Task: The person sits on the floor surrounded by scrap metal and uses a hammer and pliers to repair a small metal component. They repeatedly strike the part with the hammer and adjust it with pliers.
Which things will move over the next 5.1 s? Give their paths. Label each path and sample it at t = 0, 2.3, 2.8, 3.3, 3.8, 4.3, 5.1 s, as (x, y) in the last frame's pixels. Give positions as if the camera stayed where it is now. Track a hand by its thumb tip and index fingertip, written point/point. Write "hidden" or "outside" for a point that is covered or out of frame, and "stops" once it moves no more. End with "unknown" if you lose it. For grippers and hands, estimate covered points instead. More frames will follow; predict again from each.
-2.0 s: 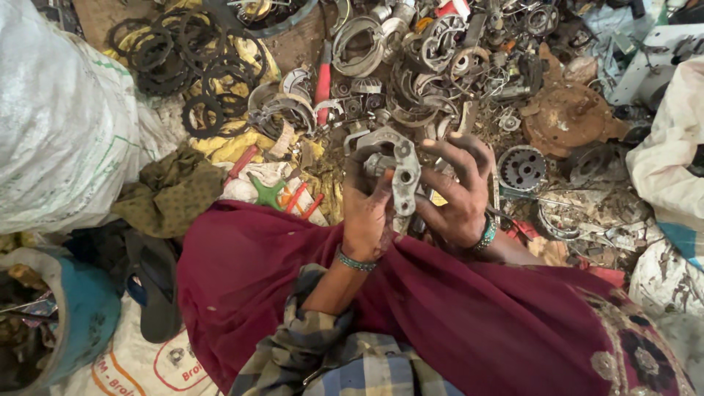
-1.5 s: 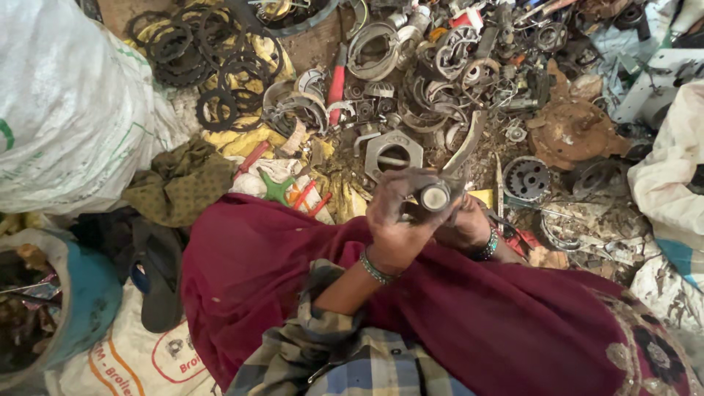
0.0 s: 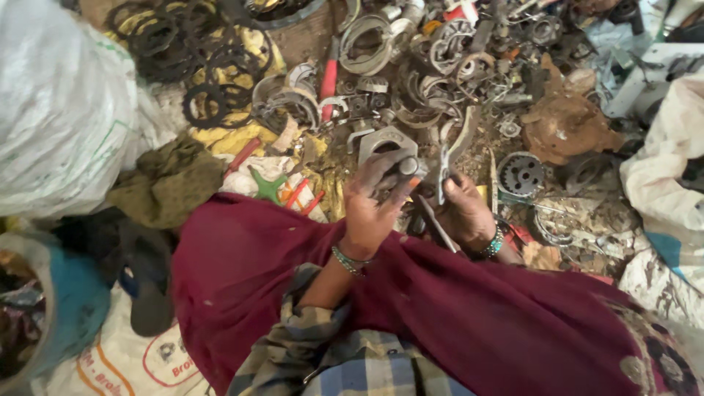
grey cast metal bracket with cylindrical stem: (398, 176) hidden (455, 179) (466, 196) (464, 201) (468, 200) (481, 201)
round metal speaker magnet: hidden hidden hidden (525, 195) (550, 185) (515, 205) (549, 173)
right hand: (450, 184)/(433, 170) outside outside (507, 240)/(527, 149) (531, 235)/(561, 139) (514, 248)/(499, 173) (528, 217)/(559, 127)

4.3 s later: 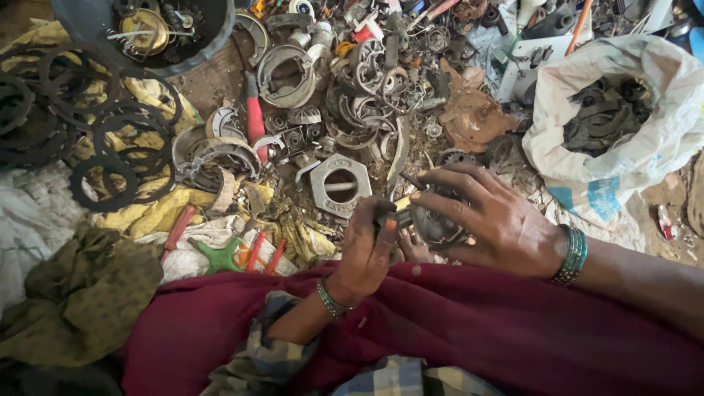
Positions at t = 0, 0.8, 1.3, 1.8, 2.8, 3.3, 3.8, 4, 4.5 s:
grey cast metal bracket with cylindrical stem: (394, 221) (405, 219) (396, 215) (395, 216) (381, 209) (404, 223) (392, 208) (388, 206) (384, 201)
round metal speaker magnet: (438, 218) (456, 184) (444, 193) (454, 184) (452, 175) (450, 191) (440, 216) (427, 218) (440, 203)
left hand: (392, 221)/(391, 208) (384, 216)/(395, 197) (367, 204)/(386, 188) (365, 202)/(385, 187) (358, 202)/(371, 185) (379, 205)/(410, 201) (371, 202)/(399, 205) (372, 209)/(397, 208) (371, 208)/(397, 203)
right hand: (445, 254)/(420, 195) (451, 226)/(452, 143) (441, 234)/(445, 149) (448, 227)/(459, 138) (451, 220)/(469, 129) (438, 234)/(453, 147) (428, 251)/(432, 181) (433, 259)/(417, 196) (432, 245)/(439, 166)

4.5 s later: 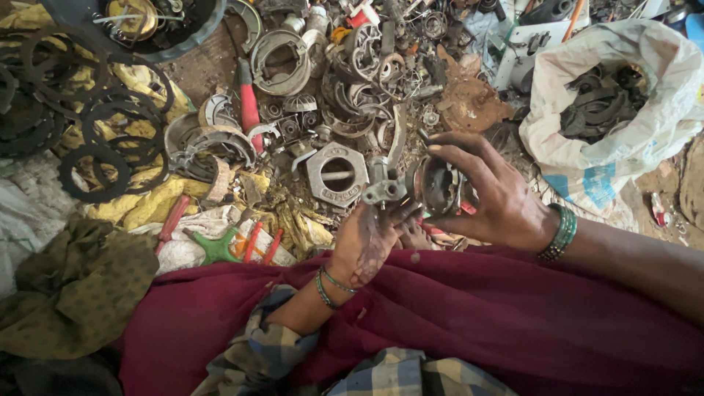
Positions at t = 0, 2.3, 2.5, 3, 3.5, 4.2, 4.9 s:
grey cast metal bracket with cylindrical stem: (382, 186) hidden (270, 195) (269, 219) (278, 214) stops
right hand: (430, 229)/(435, 147) (662, 391)/(695, 391) (605, 310)/(627, 294) (401, 241)/(392, 214) (366, 239)/(375, 215) (422, 248)/(432, 233) (460, 247)/(475, 234)

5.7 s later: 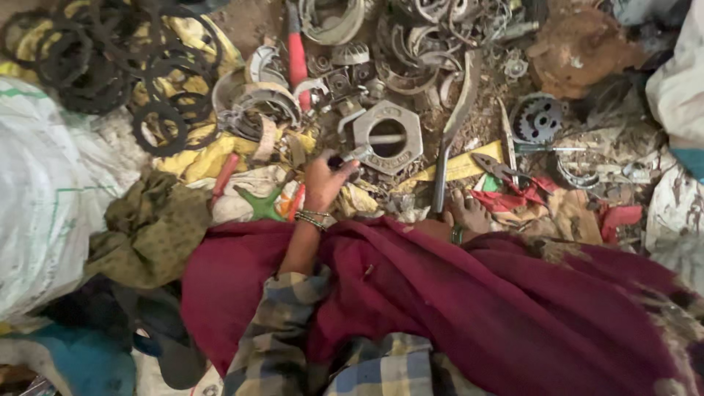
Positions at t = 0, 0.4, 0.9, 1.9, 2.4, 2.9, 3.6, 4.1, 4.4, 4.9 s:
wooden-handled hammer: (406, 217) (396, 203) (433, 158) (417, 134) (394, 136) (375, 152) (390, 145) (425, 124) (422, 110) (390, 138)
left hand: (357, 164)/(341, 158) (350, 160)/(336, 160) (353, 168)/(337, 165) (352, 169)/(331, 163) (352, 169)/(330, 159) (344, 171)/(333, 162) (344, 172)/(331, 164) (345, 171)/(330, 164) (344, 168)/(328, 154) (339, 171)/(326, 146)
right hand: (408, 255)/(394, 239) (422, 239)/(421, 216) (441, 188)/(440, 165) (419, 169)/(425, 152) (403, 163)/(413, 146) (400, 166)/(410, 148) (396, 166)/(407, 154) (403, 160)/(409, 141) (427, 146)/(437, 137) (400, 164)/(410, 143)

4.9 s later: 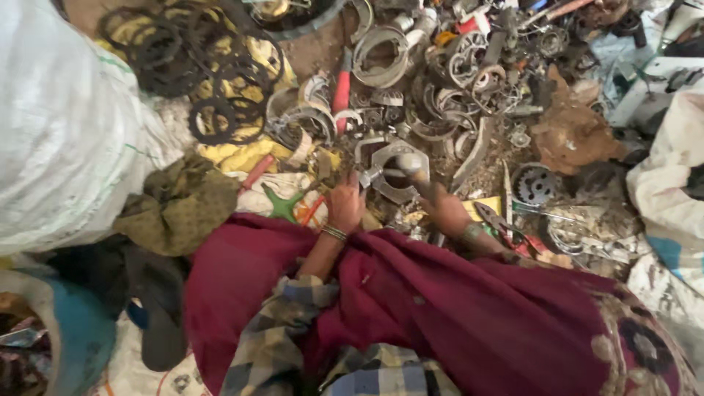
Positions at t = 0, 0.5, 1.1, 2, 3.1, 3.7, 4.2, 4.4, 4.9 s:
grey cast metal bracket with cylindrical stem: (366, 177) (368, 180) (356, 177) (361, 186) (359, 180) (357, 179) (359, 181) (350, 179) (359, 184)
wooden-handled hammer: (415, 172) (543, 161) (428, 194) (428, 197) (430, 185) (404, 176) (484, 150) (401, 168) (476, 158)
left hand: (361, 194)/(355, 170) (366, 191)/(356, 174) (359, 181)/(352, 176) (362, 184)/(362, 181) (362, 183)/(357, 183) (364, 187)/(358, 180) (363, 186)/(355, 178) (362, 188)/(353, 182) (365, 190)/(354, 185)
right hand: (417, 197)/(429, 182) (465, 181)/(466, 168) (432, 220)/(441, 210) (431, 222)/(439, 213) (432, 213)/(435, 210) (413, 196)/(426, 182) (455, 186)/(461, 171) (404, 195)/(416, 184) (430, 177)/(434, 169)

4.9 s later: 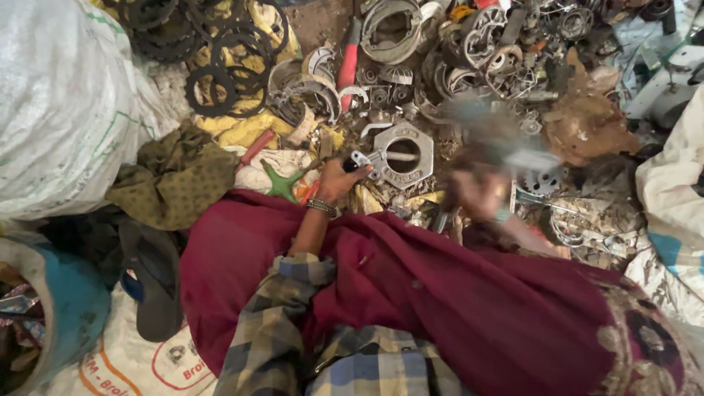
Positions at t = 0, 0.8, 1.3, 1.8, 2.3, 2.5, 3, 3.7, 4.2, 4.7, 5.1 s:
grey cast metal bracket with cylindrical stem: (364, 164) (359, 160) (365, 160) (364, 164) (352, 158) (356, 148) (372, 146) (379, 143) (383, 141) (390, 145) (419, 172)
wooden-handled hammer: (489, 143) (402, 152) (543, 131) (518, 121) (420, 172) (429, 207) (422, 226) stops
left hand: (370, 171)/(359, 165) (374, 173)/(357, 147) (371, 171)/(358, 147) (369, 175)/(358, 148) (363, 164)/(346, 148) (361, 153)/(355, 149) (370, 154)/(373, 129) (373, 158)/(373, 126) (379, 163)/(374, 150) (387, 171)/(385, 157) (413, 194)/(413, 187)
right hand: (440, 160)/(444, 153) (415, 177)/(428, 170) (465, 160)/(471, 139) (493, 168)/(495, 155) (429, 206)/(438, 189) (437, 230)/(444, 215) (426, 244)/(436, 231) (433, 245)/(438, 233) (435, 247)/(437, 233) (436, 246)/(438, 228) (458, 215)/(460, 201)

